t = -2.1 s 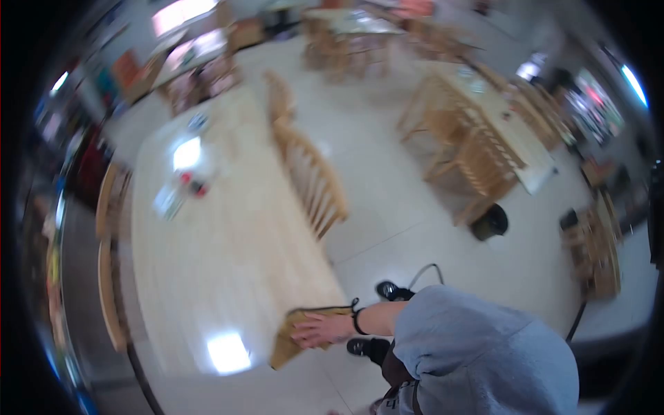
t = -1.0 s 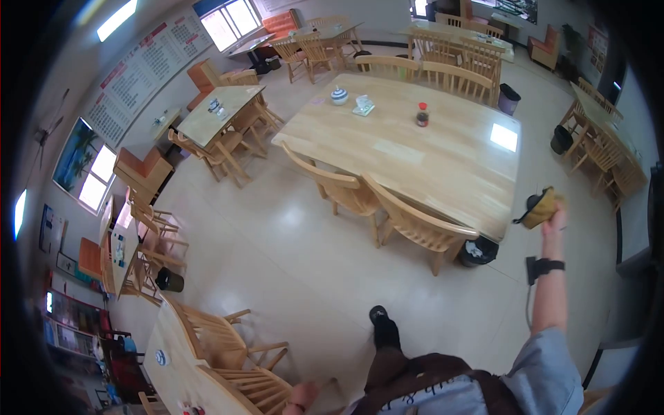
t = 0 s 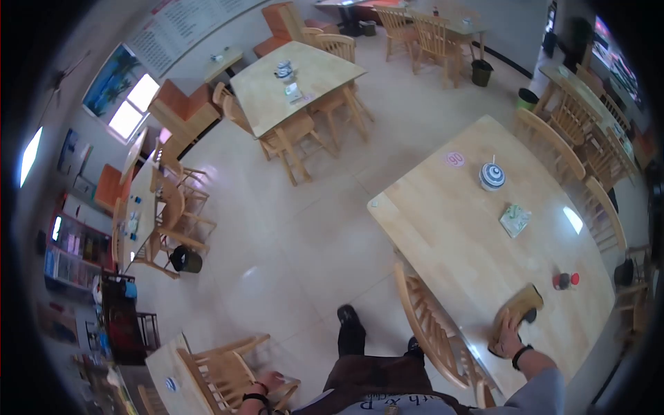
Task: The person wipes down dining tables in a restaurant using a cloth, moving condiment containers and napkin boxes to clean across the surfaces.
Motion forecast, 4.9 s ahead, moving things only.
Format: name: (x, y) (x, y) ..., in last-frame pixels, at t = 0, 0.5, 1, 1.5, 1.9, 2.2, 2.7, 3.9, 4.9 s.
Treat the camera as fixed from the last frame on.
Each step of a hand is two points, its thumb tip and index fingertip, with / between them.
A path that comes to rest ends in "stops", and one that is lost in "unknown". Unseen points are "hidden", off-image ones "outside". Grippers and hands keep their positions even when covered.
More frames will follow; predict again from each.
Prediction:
yellow cloth with black trim: (515, 317) (412, 212) (417, 171) (451, 140) (478, 128) (495, 117) (499, 146) (598, 258) (628, 307)
left hand: (282, 381)/(281, 376) (230, 274)/(231, 272) (266, 196)/(268, 196) (318, 117)/(319, 118) (370, 83)/(372, 84) (410, 77)/(412, 80) (466, 66)/(468, 68) (605, 172)/(603, 174) (631, 231)/(629, 231)
right hand: (493, 348)/(509, 313) (408, 251)/(398, 220) (378, 177)/(413, 168) (424, 149)/(442, 136) (451, 128)/(468, 122) (480, 111)/(493, 111) (506, 140)/(501, 151) (594, 237)/(600, 264) (632, 318)/(627, 317)

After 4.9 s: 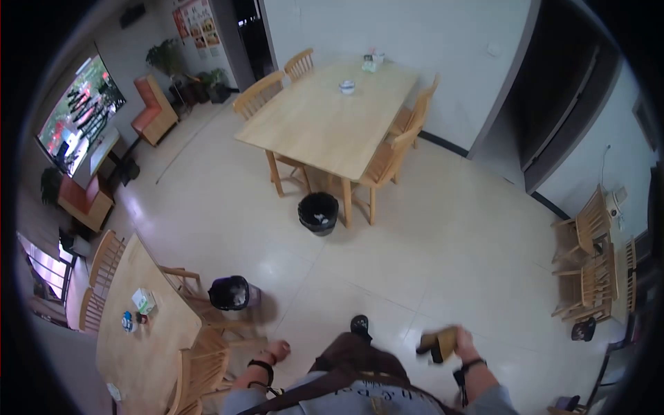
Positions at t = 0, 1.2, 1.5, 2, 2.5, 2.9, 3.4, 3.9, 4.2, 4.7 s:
yellow cloth with black trim: (439, 344) (267, 122) (274, 117) (287, 93) (270, 107) (282, 107) (325, 69) (348, 57) (328, 60) (347, 67)
left hand: (292, 352)/(290, 349) (196, 229)/(198, 233) (178, 153)/(179, 153) (170, 165)/(173, 164) (207, 100)/(209, 100) (233, 88)/(235, 89) (268, 73)/(269, 75) (320, 42)/(322, 43) (336, 44)/(340, 45) (364, 59)/(367, 59)
right hand: (459, 326)/(452, 330) (259, 125)/(267, 116) (267, 115)/(278, 109) (280, 92)/(291, 88) (260, 111)/(272, 105) (286, 103)/(295, 107) (314, 69)/(328, 69) (345, 53)/(354, 53) (318, 59)/(326, 56) (342, 65)/(351, 65)

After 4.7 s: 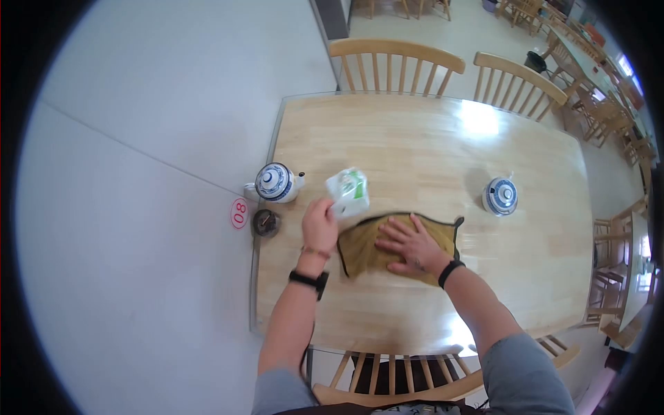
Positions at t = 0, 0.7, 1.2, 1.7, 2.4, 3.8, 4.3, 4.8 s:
yellow cloth with black trim: (396, 247) (330, 146) (499, 259) (506, 190) (377, 155) hidden hidden (579, 279)
white and green tissue pack: (348, 192) (266, 285) stops
blue and white lidded condiment pot: (500, 196) (500, 196) (500, 196) (489, 186) (336, 158) (310, 160) stops
left hand: (330, 212)/(331, 202) (302, 316)/(265, 298) (300, 318)/(266, 298) (298, 316)/(266, 299) (303, 315)/(269, 298) unknown
right hand: (390, 266)/(379, 242) (313, 157)/(319, 132) (491, 273)/(502, 245) (482, 214)/(496, 176) (350, 183)/(352, 143) unknown

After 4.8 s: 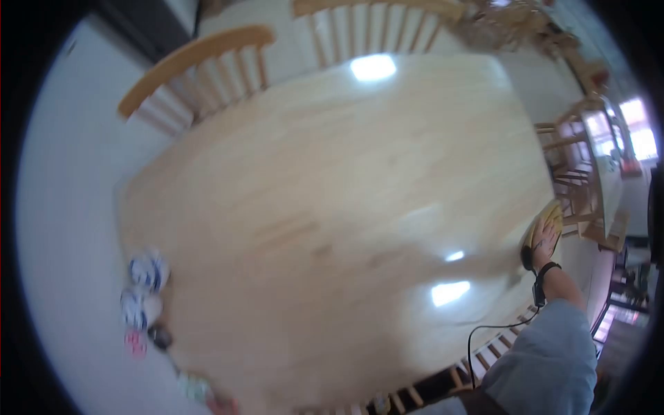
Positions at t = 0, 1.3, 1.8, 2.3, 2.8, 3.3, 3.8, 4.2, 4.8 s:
yellow cloth with black trim: (545, 232) hidden hidden (575, 316) (633, 219) (615, 198) (617, 193) (618, 185) (622, 177)

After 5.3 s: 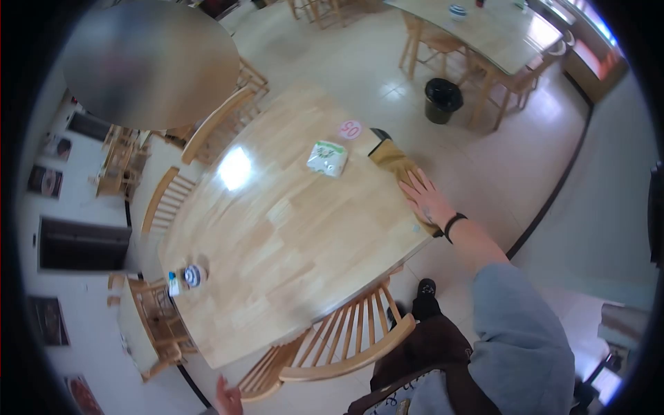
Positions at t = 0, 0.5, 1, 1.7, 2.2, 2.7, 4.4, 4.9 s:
yellow cloth with black trim: (405, 178) (397, 204) (368, 211) (245, 224) (246, 137) (341, 145) (223, 161) (307, 121)
white and green tissue pack: (327, 159) (327, 159) (311, 158) (336, 330) (335, 264) (360, 274) (305, 243) hidden
left hand: (235, 389)/(220, 375) (326, 208)/(309, 181) (320, 163)/(286, 156) (342, 316)/(326, 337) (345, 242)/(330, 272) (376, 257)/(349, 284) (310, 226)/(297, 256) unknown
right hand: (410, 204)/(401, 184) (415, 236)/(396, 234) (393, 238)/(370, 251) (254, 245)/(239, 247) (246, 149)/(237, 143) (361, 168)/(341, 161) (219, 173)/(210, 169) unknown

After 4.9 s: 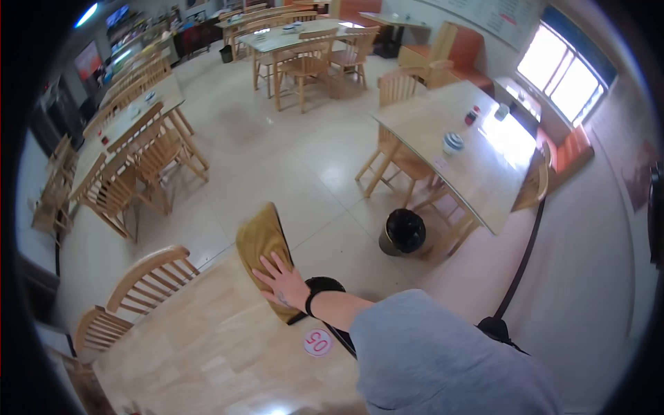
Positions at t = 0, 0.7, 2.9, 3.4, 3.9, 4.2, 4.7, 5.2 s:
yellow cloth with black trim: (270, 326) (473, 280) hidden hidden hidden (567, 147) (558, 115) (531, 105)

